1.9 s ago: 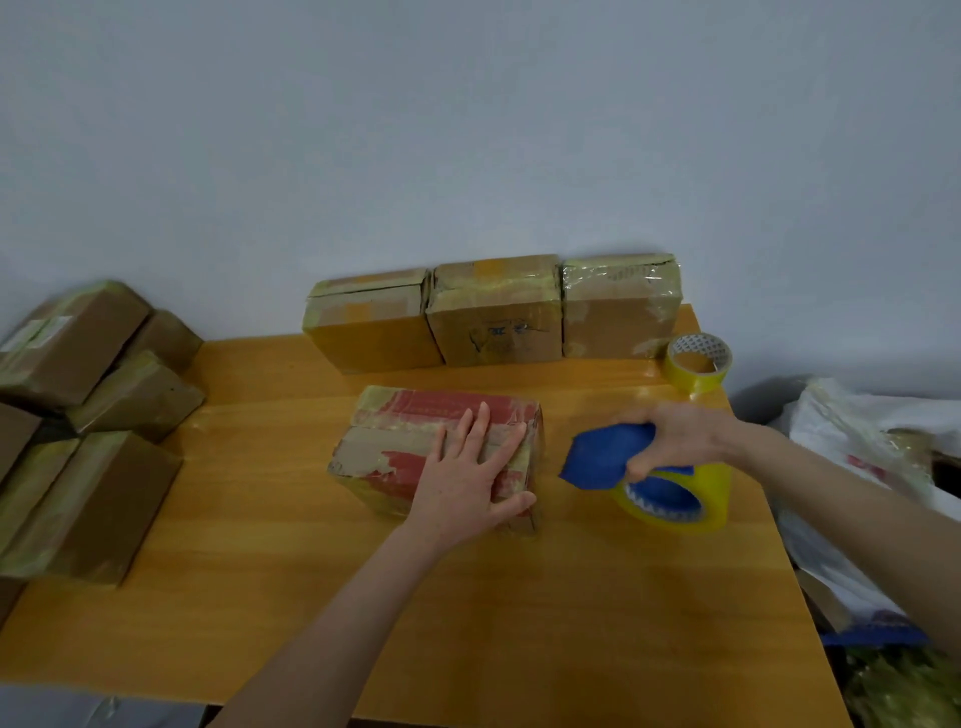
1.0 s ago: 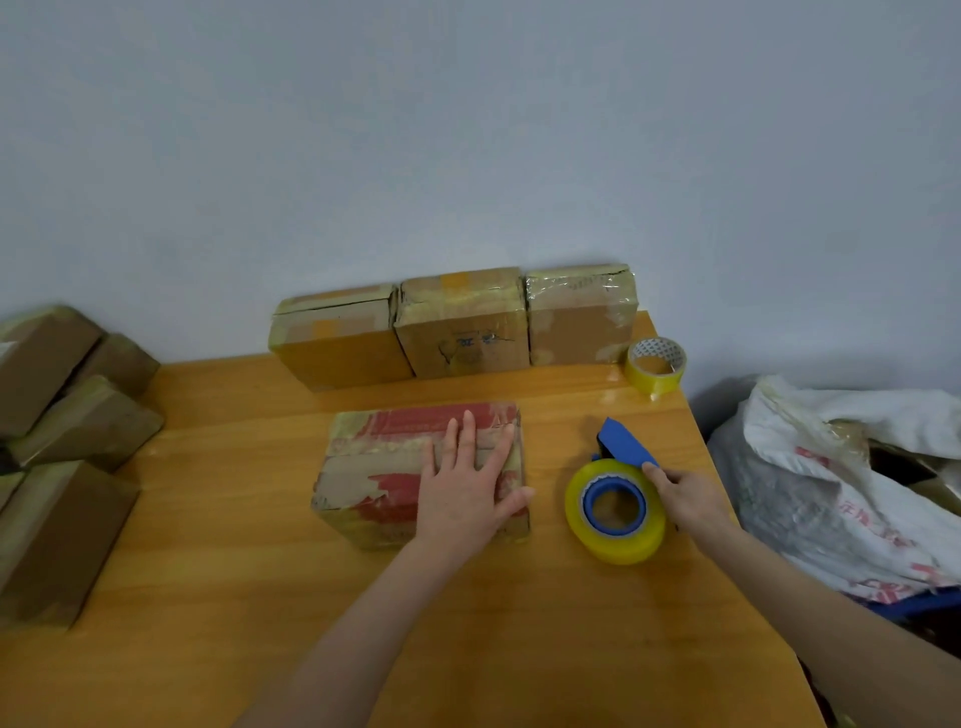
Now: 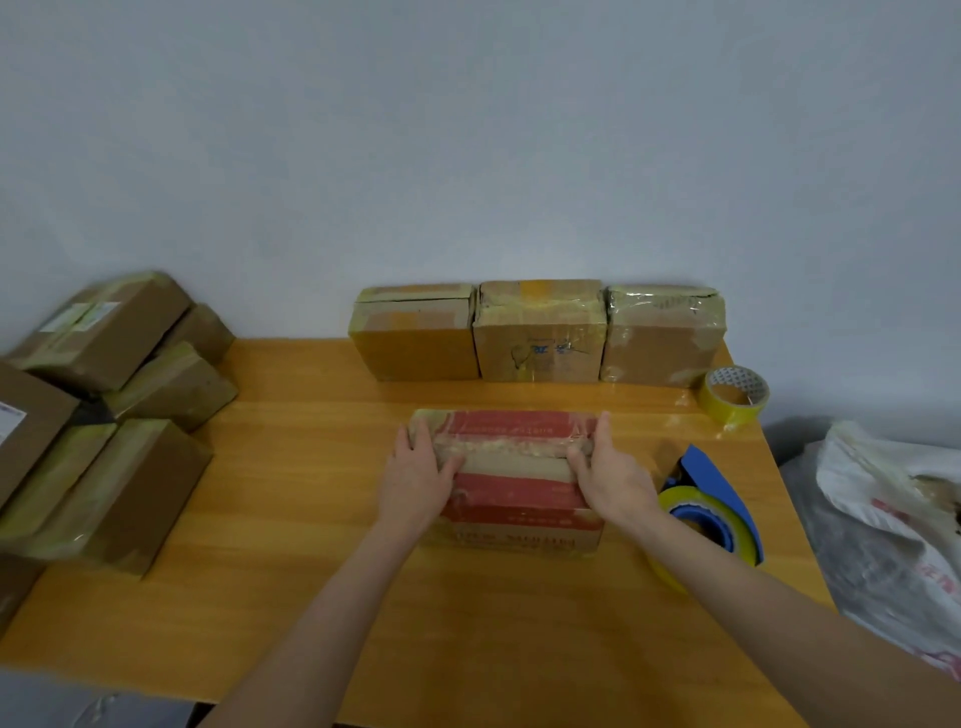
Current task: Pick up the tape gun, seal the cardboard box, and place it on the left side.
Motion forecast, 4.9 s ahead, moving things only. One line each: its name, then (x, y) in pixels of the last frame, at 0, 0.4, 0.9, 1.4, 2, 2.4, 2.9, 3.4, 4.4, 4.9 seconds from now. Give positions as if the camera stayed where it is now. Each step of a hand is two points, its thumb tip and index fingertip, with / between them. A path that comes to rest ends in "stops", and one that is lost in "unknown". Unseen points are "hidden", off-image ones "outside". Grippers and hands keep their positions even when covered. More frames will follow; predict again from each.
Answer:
cardboard box with red stripes: (508, 477) (523, 449) (558, 434) stops
blue tape gun with yellow roll: (709, 518) (709, 518) (700, 521) (698, 522) (724, 475) (697, 452) (657, 471) (722, 494) (689, 509) (704, 507)
left hand: (460, 448)/(417, 416) (508, 431)/(476, 396) (586, 475)/(577, 416) (563, 506)/(580, 437) (573, 418)/(541, 396) (602, 412)/(605, 443) (542, 446)/(537, 465) (462, 466)/(459, 487) (479, 482)/(463, 491) (596, 517)/(598, 454)
right hand: (571, 441)/(610, 404) (591, 439)/(612, 432) (673, 461)/(701, 459) (710, 527)/(743, 519) (740, 512)/(719, 452) (728, 517)/(681, 421) (666, 513)/(636, 432) (733, 527)/(698, 445) (697, 542)/(666, 475) (702, 535)/(674, 451)

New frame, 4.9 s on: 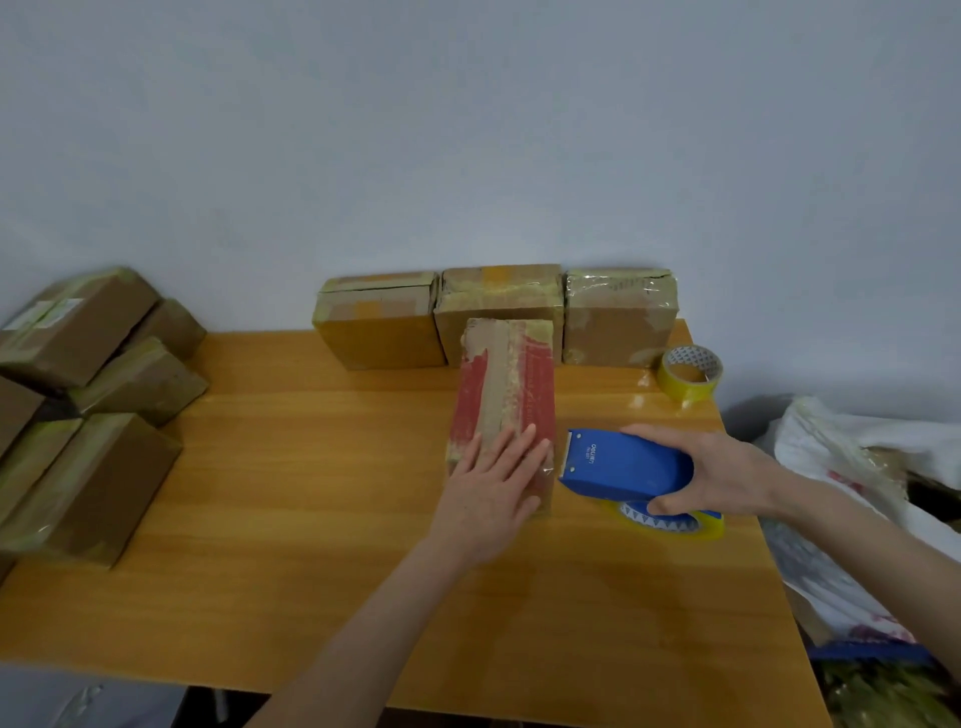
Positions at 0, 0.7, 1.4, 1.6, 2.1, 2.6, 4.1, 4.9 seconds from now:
blue tape gun with yellow roll: (643, 479) (679, 484) (639, 494) (657, 502) (658, 493) (668, 519) (661, 512) (661, 512)
left hand: (540, 491)/(546, 432) (539, 491)/(543, 434) (543, 494)/(546, 436) (541, 498)/(544, 440) (543, 495)/(544, 434) (545, 496)/(549, 434) (469, 469)/(444, 455) (474, 468)/(448, 409)
right hand: (642, 506)/(616, 427) (692, 514)/(645, 436) (639, 515)/(599, 447) (638, 509)/(604, 465) (666, 471)/(661, 486) (690, 489)/(702, 529) (529, 473)/(544, 431) (528, 473)/(533, 416)

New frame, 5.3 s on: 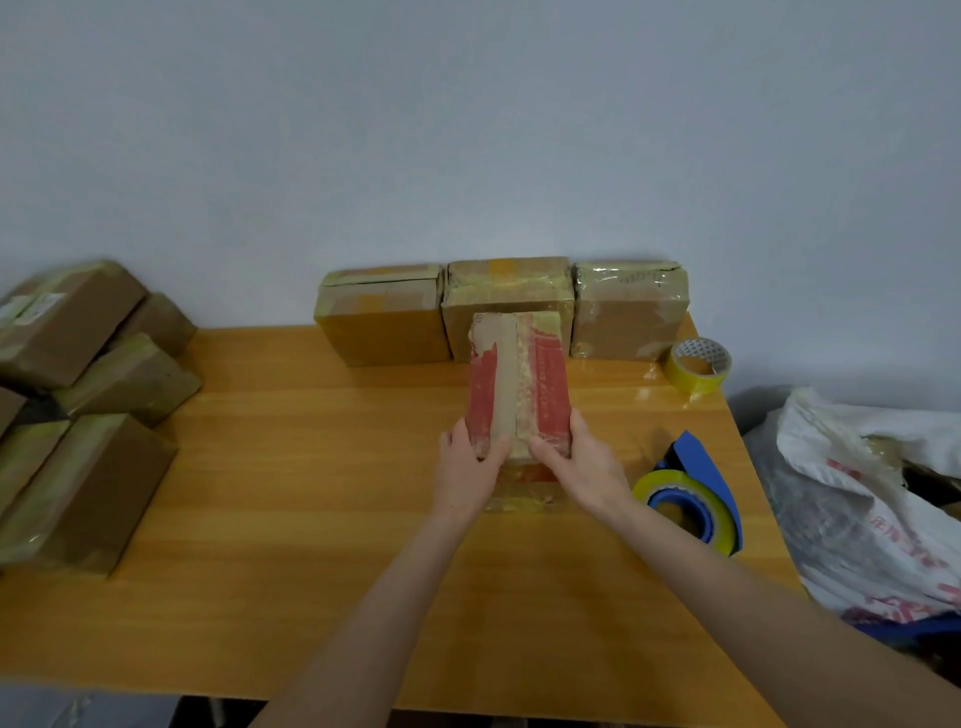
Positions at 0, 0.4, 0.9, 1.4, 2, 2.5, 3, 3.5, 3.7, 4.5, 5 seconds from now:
cardboard box with red stripes: (518, 405) (517, 414) (508, 438) (517, 423) (523, 412) stops
blue tape gun with yellow roll: (689, 501) (689, 501) (689, 501) (689, 501) (687, 512) (664, 511) (688, 417) (641, 399) (613, 423) (680, 452) (658, 465)
left hand: (509, 432)/(474, 415) (472, 428)/(465, 410) (461, 460)/(506, 410) (485, 428)/(474, 387) (535, 485)/(546, 418) (520, 493)/(532, 428) (540, 472)/(554, 418) (543, 375)/(547, 387) (515, 398)/(520, 413) (436, 448)/(435, 466) (463, 455)/(464, 476)
right hand: (526, 436)/(555, 406) (547, 431)/(562, 403) (559, 413)/(577, 367) (567, 423)/(578, 441) (688, 515)/(721, 518) (636, 522)/(662, 470) (710, 447)/(683, 391) (671, 434)/(631, 360) (626, 448)/(589, 368) (688, 475)/(654, 413) (666, 495)/(638, 439)

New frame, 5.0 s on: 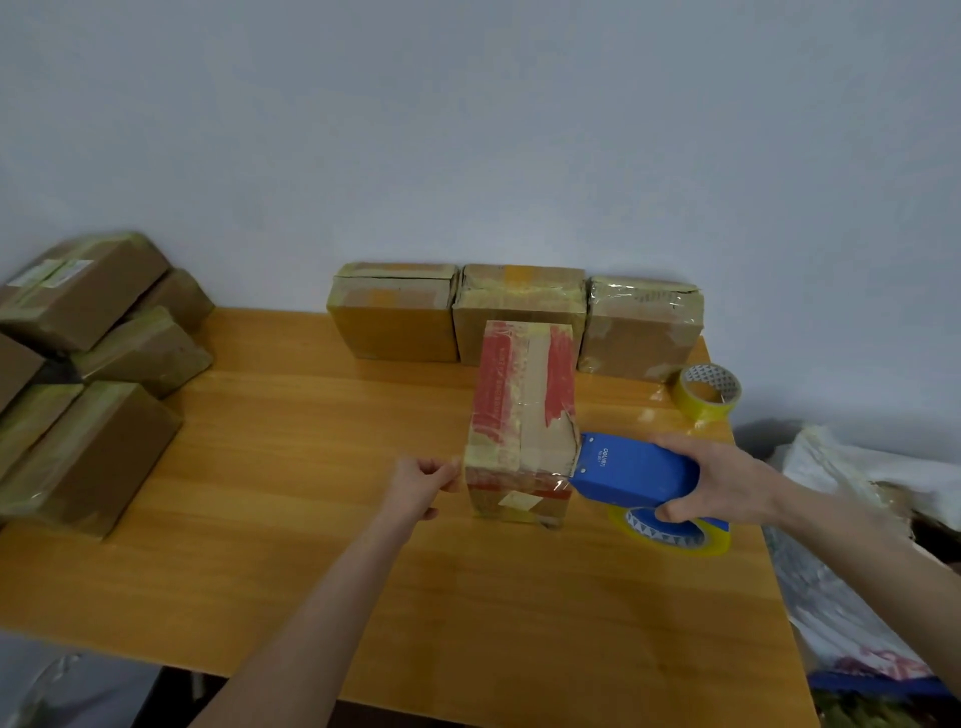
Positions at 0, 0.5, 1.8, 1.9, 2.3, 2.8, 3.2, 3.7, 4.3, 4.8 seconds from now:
cardboard box with red stripes: (522, 420) (522, 420) (522, 420) (522, 420) (522, 420) (522, 420) (534, 420) (548, 424) (551, 422) (553, 417)
blue tape gun with yellow roll: (652, 489) (639, 500) (658, 531) (667, 524) stops
left hand: (458, 456)/(456, 477) (488, 445)/(460, 407) (558, 498)/(561, 443) (560, 492)/(561, 437) (565, 497)/(564, 439) (486, 436)/(465, 397) (513, 446)/(478, 409) (504, 447)/(513, 434) (503, 473)/(492, 457) (559, 476)/(500, 406)
right hand: (657, 520)/(635, 460) (641, 526)/(629, 477) (639, 536)/(612, 492) (653, 536)/(632, 494) (667, 490)/(676, 487) (610, 461)/(629, 422) (539, 456)/(594, 409) (567, 446)/(604, 412) (587, 479)/(607, 442) (550, 471)/(589, 412)

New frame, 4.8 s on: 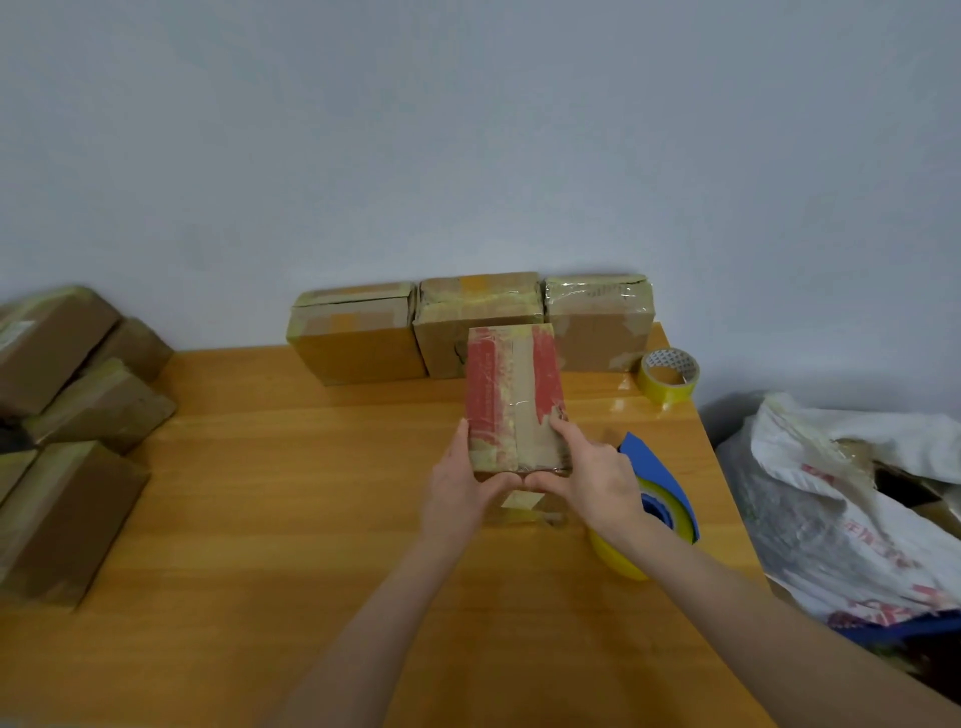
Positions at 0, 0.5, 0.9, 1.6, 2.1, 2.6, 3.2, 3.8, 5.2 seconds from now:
cardboard box with red stripes: (517, 420) (514, 424) (517, 423) (330, 407) (196, 375) (187, 369) (189, 364) (175, 376) (175, 376)
left hand: (529, 477)/(465, 417) (498, 474)/(470, 415) (496, 427)/(460, 418) (284, 446)/(264, 440) (96, 401)/(83, 389) (84, 377)/(85, 361) (79, 372)/(76, 349) (176, 393)/(184, 369) (559, 308)/(539, 284)
right hand: (520, 473)/(552, 410) (546, 470)/(548, 412) (547, 434)/(580, 411) (334, 465)/(376, 404) (132, 424)/(178, 387) (119, 395)/(159, 371) (95, 392)/(142, 367) (197, 406)/(227, 370) (620, 308)/(655, 306)

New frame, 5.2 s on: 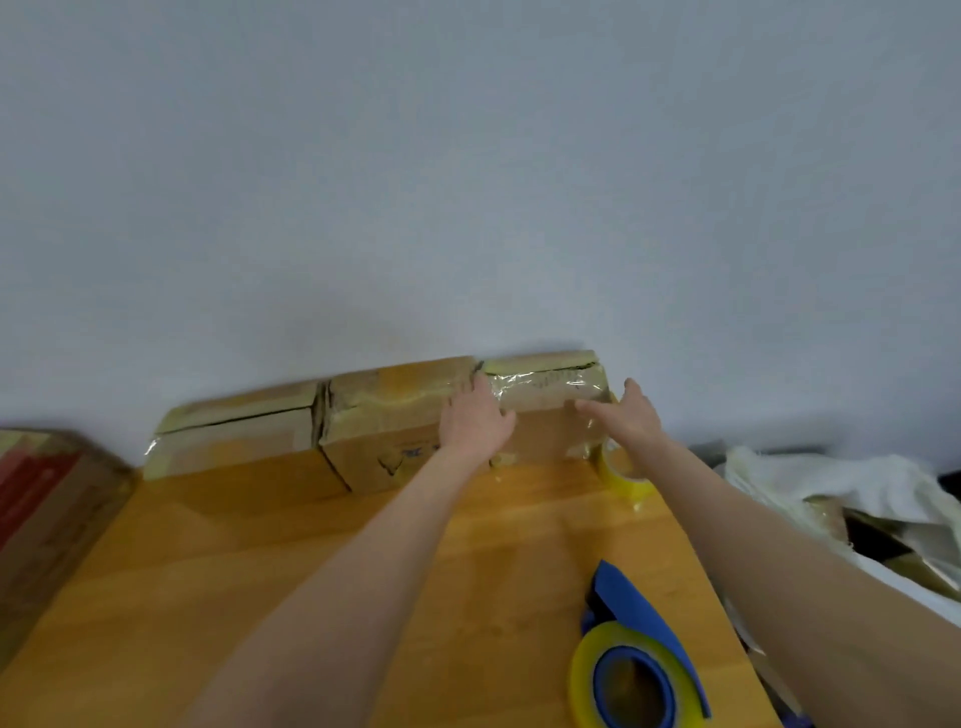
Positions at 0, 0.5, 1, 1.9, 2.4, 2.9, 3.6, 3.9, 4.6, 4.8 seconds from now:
blue tape gun with yellow roll: (637, 663) (637, 663) (637, 663) (637, 663) (637, 663) (624, 670) (515, 638) (498, 629) (472, 656) (510, 644)
small brown box with shiny tape: (544, 407) (569, 372) (584, 339) (455, 663) (471, 703) (488, 716) outside stops
brown box with black scribbles: (396, 423) (409, 433) (432, 446) stops
left hand: (507, 407)/(479, 375) (537, 342)/(502, 314) (523, 361)/(472, 330) (389, 653)/(371, 600) outside/(383, 631) outside/(402, 632) outside/(406, 633) (378, 680)/(362, 645) (355, 656)/(363, 666) (306, 667)/(304, 708)
right hand: (578, 401)/(615, 389) (629, 329)/(643, 328) (661, 332)/(671, 309) (504, 617)/(510, 550) (640, 655)/(676, 587) (624, 670)/(660, 666) (528, 713)/(509, 603) (512, 695)/(495, 599) outside/(438, 608) (502, 727)/(457, 588)

